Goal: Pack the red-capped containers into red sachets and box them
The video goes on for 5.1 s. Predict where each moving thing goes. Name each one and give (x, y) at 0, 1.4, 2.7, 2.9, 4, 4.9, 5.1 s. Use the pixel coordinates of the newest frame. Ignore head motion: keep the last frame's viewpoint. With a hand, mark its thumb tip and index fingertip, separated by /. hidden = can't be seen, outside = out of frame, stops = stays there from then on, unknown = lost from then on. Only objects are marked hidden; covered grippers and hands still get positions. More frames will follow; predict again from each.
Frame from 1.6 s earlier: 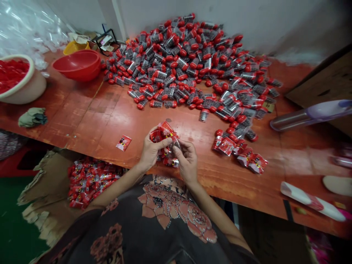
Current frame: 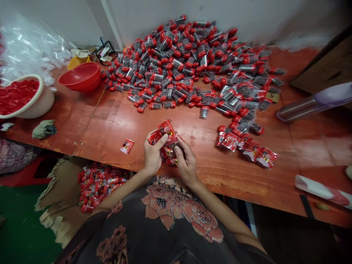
stack of red sachets: (156, 137) (157, 143) (162, 137) (164, 132) (162, 128) (153, 132) (151, 130)
red-capped container: (204, 111) (204, 111) (204, 111) (204, 111) (202, 112) (175, 136) (178, 138)
left hand: (168, 135)/(163, 131) (171, 144)/(166, 140) (171, 136)/(168, 133) (173, 133)/(169, 132) (167, 127)/(166, 125) (161, 126)/(159, 127) (160, 126)/(157, 127)
right hand: (177, 150)/(177, 137) (173, 151)/(175, 140) (174, 140)/(172, 135) (176, 136)/(175, 132) (200, 113)/(203, 108) (174, 140)/(172, 128) (173, 141)/(173, 132)

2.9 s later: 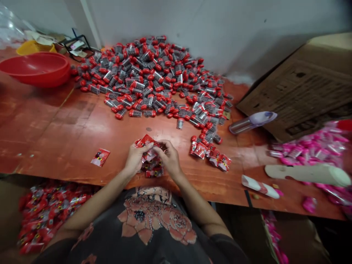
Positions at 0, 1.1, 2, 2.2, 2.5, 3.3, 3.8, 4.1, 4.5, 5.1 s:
stack of red sachets: (145, 144) (143, 139) (133, 143) (132, 142) (133, 143) (137, 145) (139, 146) (134, 150) (131, 167) (133, 192)
bunch of filled red sachets: (153, 167) (153, 167) (153, 167) (153, 167) (153, 167) (153, 167) (153, 167) (153, 167) (153, 167) (143, 170)
red-capped container: (180, 123) (179, 124) (157, 149) (159, 151) (155, 150) (155, 151) (153, 147) (151, 150) (147, 163) hidden
left hand: (154, 144)/(150, 143) (148, 138)/(147, 136) (143, 138)/(141, 138) (142, 139)/(139, 139) (149, 146)/(143, 141) (153, 151)/(148, 144) (155, 150)/(149, 144) (148, 151)/(143, 148) (144, 167)/(140, 164) (143, 189)/(137, 175)
right hand: (157, 147)/(156, 143) (177, 125)/(179, 120) (155, 152)/(154, 141) (154, 154)/(154, 144) (154, 154)/(153, 145) (154, 155)/(156, 147) (156, 153)/(157, 139) (154, 158)/(153, 150) (150, 170)/(152, 164) (142, 176)/(136, 162)

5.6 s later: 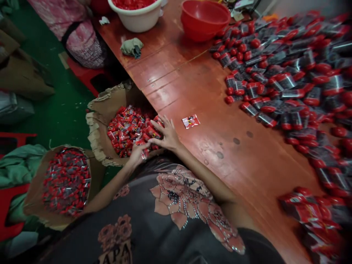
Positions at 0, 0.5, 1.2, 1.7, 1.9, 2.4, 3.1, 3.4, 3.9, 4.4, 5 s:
stack of red sachets: (143, 152) (146, 149) (238, 151) (228, 135) (229, 131) (236, 135) (242, 148) (240, 148) (223, 138) (226, 135) (237, 133)
bunch of filled red sachets: (152, 133) (141, 131) hidden hidden hidden hidden hidden hidden hidden hidden hidden
red-capped container: hidden hidden hidden hidden hidden (258, 142) (255, 141) (255, 141) (244, 138) (272, 150) (271, 153)
left hand: (151, 144)/(145, 136) (147, 141)/(145, 137) (251, 151)/(253, 141) (233, 135)/(236, 131) (236, 133)/(237, 129) (248, 141)/(245, 137) (245, 151)/(249, 146) (250, 158)/(247, 151) (232, 138)/(230, 134) (236, 133)/(236, 130) (250, 138)/(245, 134)

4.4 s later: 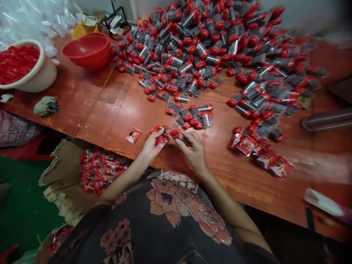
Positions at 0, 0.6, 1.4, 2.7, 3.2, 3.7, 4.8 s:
stack of red sachets: (159, 135) (159, 131) (164, 133) (163, 133) (169, 138) (166, 140) (166, 139)
red-capped container: (179, 134) (180, 137) (181, 140) (181, 143) (182, 142) (182, 142) (175, 145)
left hand: (164, 129)/(162, 127) (169, 129)/(166, 128) (178, 140)/(172, 132) (177, 138)/(172, 134) (184, 145)/(178, 139) (178, 146)/(174, 140) (176, 140)/(172, 135)
right hand: (179, 140)/(178, 129) (180, 142)/(180, 132) (181, 144)/(181, 139) (179, 147)/(182, 136) (182, 149)/(182, 139) (181, 150)/(184, 137) (176, 143)/(177, 137)

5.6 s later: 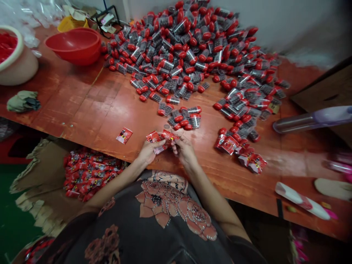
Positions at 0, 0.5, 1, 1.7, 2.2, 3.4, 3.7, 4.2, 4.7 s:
stack of red sachets: (156, 139) (154, 136) (147, 134) (150, 135) (149, 130) (149, 127) (148, 130) (151, 129) (152, 129)
red-capped container: (171, 139) (174, 148) (174, 148) (174, 148) (174, 148) hidden hidden hidden hidden
red-capped container: (174, 123) (174, 123) (171, 127) (176, 134) (174, 136) (171, 137) stops
left hand: (166, 140)/(162, 135) (163, 136)/(160, 134) (153, 128)/(150, 129) (161, 132)/(158, 131) (162, 131)/(159, 131) (162, 132)/(157, 128) (163, 133)/(157, 131) (166, 139)/(160, 127) (166, 132)/(160, 130)
right hand: (174, 138)/(173, 133) (175, 131)/(172, 130) (172, 129)/(171, 121) (175, 134)/(180, 123) (173, 135)/(182, 132) (170, 139)/(177, 140) (165, 141)/(170, 134) stops

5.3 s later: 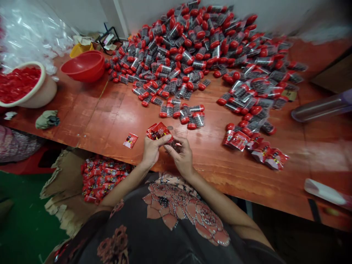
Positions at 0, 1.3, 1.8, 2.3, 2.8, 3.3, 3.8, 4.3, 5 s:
stack of red sachets: (156, 132) (156, 131) (160, 132) (162, 134) (161, 134) (160, 132) (161, 137) (157, 137) (162, 141)
left hand: (171, 136)/(165, 137) (171, 134)/(162, 136) (174, 141)/(170, 133) (175, 140)/(171, 135) (172, 139)/(170, 135) (173, 138)/(171, 134) (170, 139)/(170, 135) (168, 141)/(166, 138) (174, 146)/(169, 144)
right hand: (167, 147)/(172, 138) (167, 149)/(170, 141) (171, 148)/(173, 140) (172, 147)/(176, 136) (174, 144)/(176, 135) (173, 146)/(175, 138) (175, 144)/(176, 134) (173, 152)/(176, 135) (173, 152)/(174, 141)

